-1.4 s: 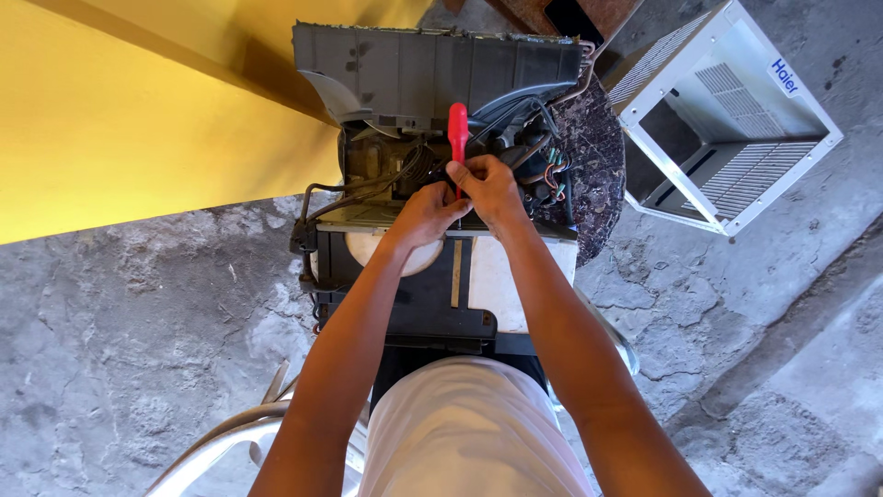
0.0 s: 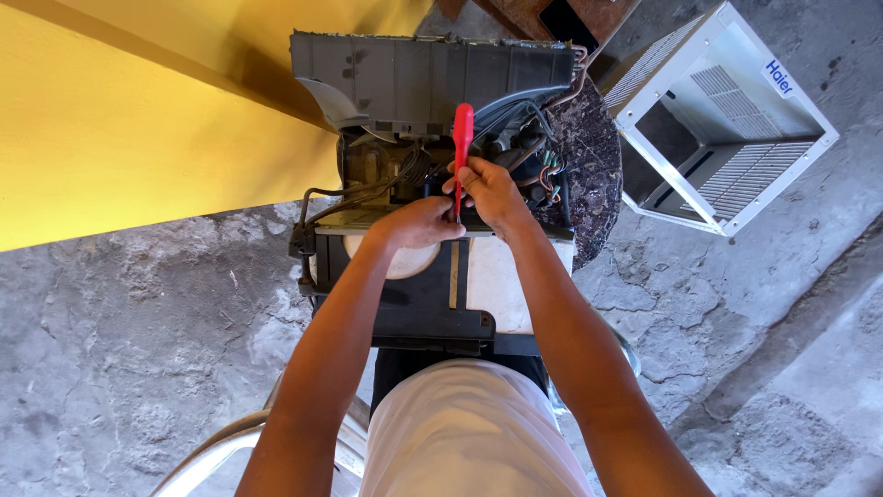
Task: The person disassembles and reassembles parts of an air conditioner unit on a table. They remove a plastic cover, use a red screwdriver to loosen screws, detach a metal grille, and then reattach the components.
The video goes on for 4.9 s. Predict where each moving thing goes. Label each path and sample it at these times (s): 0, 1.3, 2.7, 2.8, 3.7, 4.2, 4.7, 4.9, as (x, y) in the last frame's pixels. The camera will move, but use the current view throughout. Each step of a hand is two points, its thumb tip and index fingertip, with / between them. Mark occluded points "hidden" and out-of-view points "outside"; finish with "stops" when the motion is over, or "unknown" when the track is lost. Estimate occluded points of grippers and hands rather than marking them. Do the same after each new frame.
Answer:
red screwdriver: (461, 155) (349, 140) (338, 148) (336, 147) (319, 139) (331, 138) (323, 140) (333, 141)
left hand: (466, 232)/(450, 229) (325, 200)/(326, 200) (345, 190)/(342, 194) (344, 192)/(340, 196) (344, 190)/(331, 195) (339, 183)/(332, 190) (340, 187)/(324, 196) (341, 189)/(325, 196)
right hand: (462, 169)/(452, 170) (338, 155)/(351, 146) (304, 100)/(332, 125) (309, 101)/(328, 125) (314, 111)/(309, 127) (335, 113)/(322, 132) (327, 137)/(321, 148) (319, 145)/(332, 151)

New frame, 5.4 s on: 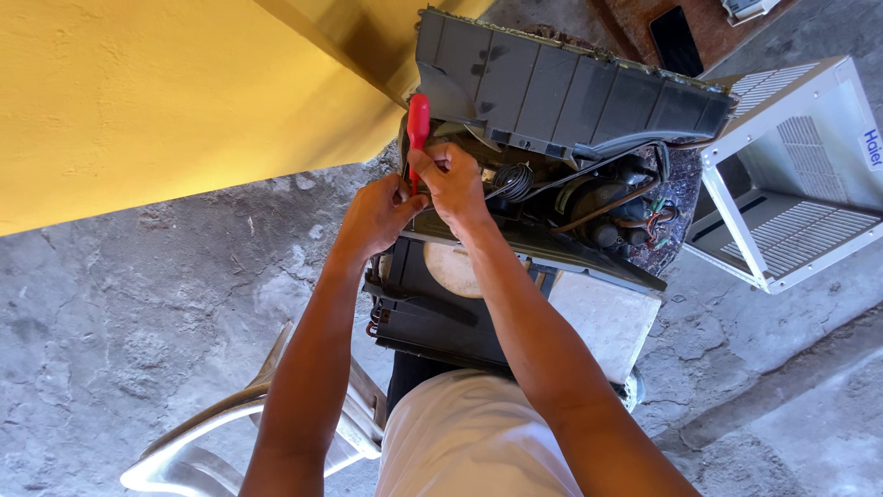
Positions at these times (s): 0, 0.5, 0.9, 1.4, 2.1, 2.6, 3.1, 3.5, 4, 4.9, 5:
red screwdriver: (417, 146) (418, 145) (417, 144) (421, 146) (427, 143) (515, 198) (695, 383) (755, 357) (630, 268) (621, 240) (628, 240)
left hand: (426, 201)/(402, 202) (429, 203)/(404, 203) (426, 201)/(407, 202) (415, 226)/(403, 221) (415, 227)/(403, 225) (432, 219)/(435, 228) (625, 304)/(652, 322) (722, 299)/(731, 308) (593, 226)/(591, 224) (718, 270)/(702, 250) (776, 326)/(782, 309)
right hand: (414, 152)/(418, 158) (408, 156)/(413, 155) (416, 153)/(414, 151) (427, 155)/(410, 142) (428, 155)/(412, 133) (516, 209)/(494, 186) (659, 361)/(648, 350) (733, 338)/(718, 337) (621, 266)/(613, 265) (612, 239)/(620, 240) (620, 232)/(631, 232)

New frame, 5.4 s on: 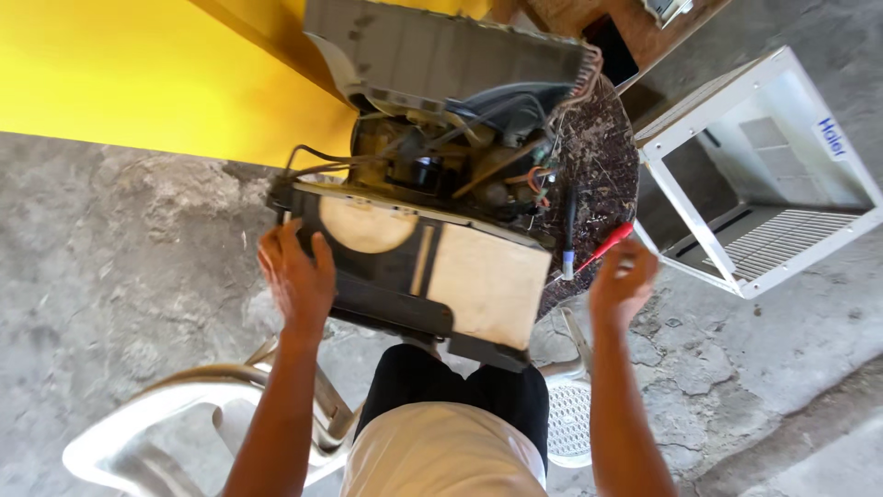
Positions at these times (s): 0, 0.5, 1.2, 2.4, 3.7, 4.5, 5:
left hand: (323, 237)/(307, 219) (317, 277)/(302, 242) (326, 305)/(315, 239) (312, 304)/(282, 283) (324, 304)/(311, 288) (313, 292)/(318, 277) (317, 290)/(322, 274)
right hand: (617, 250)/(620, 249) (355, 314)/(358, 252) (361, 308)/(360, 247) (315, 298)/(287, 235) (324, 302)/(310, 246) (458, 384)/(472, 366) (529, 379)/(573, 367)

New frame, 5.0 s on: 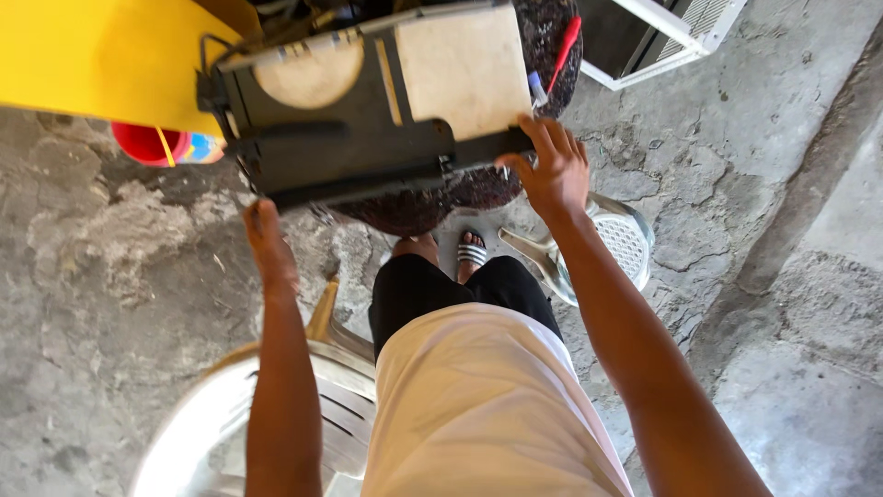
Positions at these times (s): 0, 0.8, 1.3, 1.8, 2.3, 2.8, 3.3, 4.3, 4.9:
left hand: (267, 204)/(268, 200) (251, 200)/(252, 187) (243, 198)/(253, 185) (234, 195)/(246, 181) (239, 196)/(253, 184) (254, 220)/(232, 211) (334, 227)/(331, 216) (360, 248)/(370, 250) (373, 334)/(368, 334)
right hand: (498, 161)/(525, 115) (450, 146)/(438, 161) (442, 143)/(445, 146) (438, 151)/(440, 156) (448, 156)/(439, 157) (427, 197)/(425, 204) (401, 258)/(410, 261) (426, 258)/(435, 262) (430, 236)/(432, 238)

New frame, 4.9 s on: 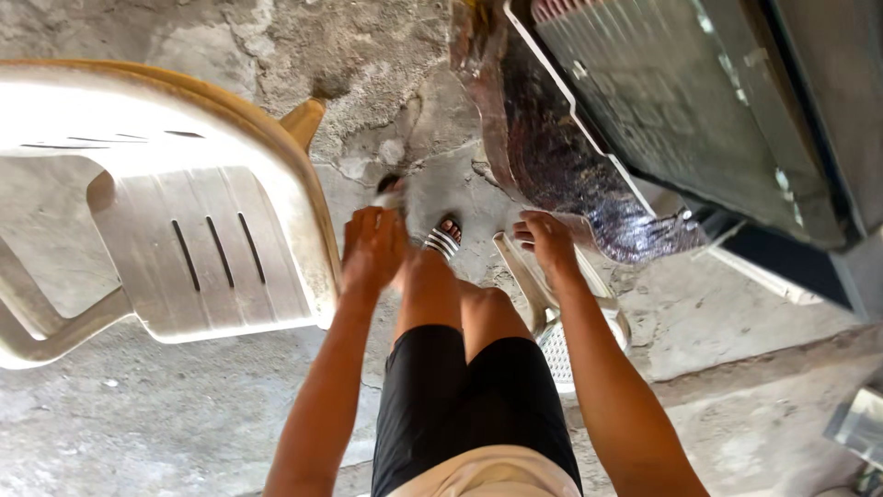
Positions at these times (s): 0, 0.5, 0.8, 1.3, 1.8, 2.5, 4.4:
left hand: (399, 225)/(392, 217) (372, 208)/(369, 199) (470, 151)/(475, 138) (610, 140)/(651, 114) (632, 124)/(681, 109) (621, 131)/(662, 106) (601, 127)/(638, 112)
right hand: (531, 217)/(521, 216) (563, 205)/(553, 197) (590, 185)/(592, 177) (619, 167)/(618, 170) (737, 262)/(742, 256) (685, 187)/(740, 176) (863, 274)/(881, 277)

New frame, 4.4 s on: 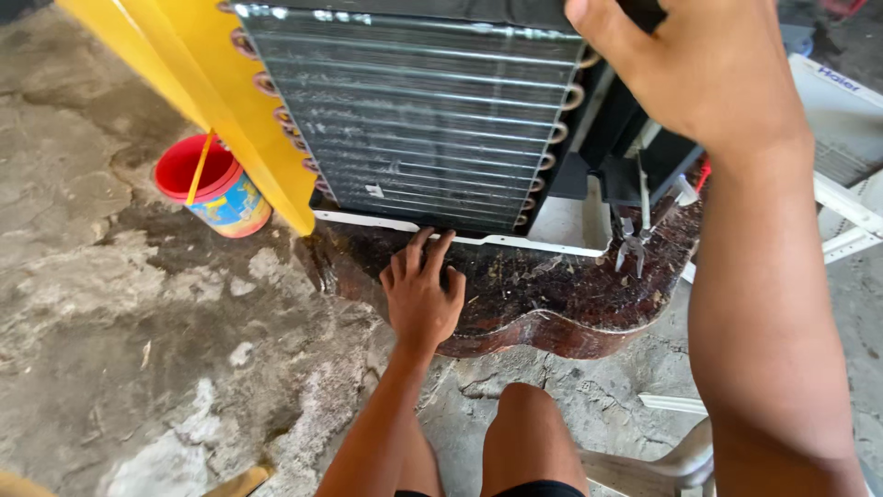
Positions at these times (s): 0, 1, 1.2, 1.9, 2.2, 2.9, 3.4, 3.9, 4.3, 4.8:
left hand: (452, 270)/(449, 234) (268, 213)/(200, 121) (275, 229)/(211, 101) (316, 298)/(270, 180) (314, 307)/(267, 184) (177, 92)/(188, 72) (250, 116)/(252, 151) (252, 124)/(264, 145) (243, 130)/(271, 157) (203, 123)/(225, 112)
right hand: (598, 25)/(616, 8) (391, 191)/(398, 70) (391, 221)/(421, 92) (378, 274)/(422, 142) (375, 272)/(420, 149) (387, 7)/outside (406, 14)/outside (283, 38)/(306, 12) (233, 81)/(243, 67) (211, 84)/(205, 54)

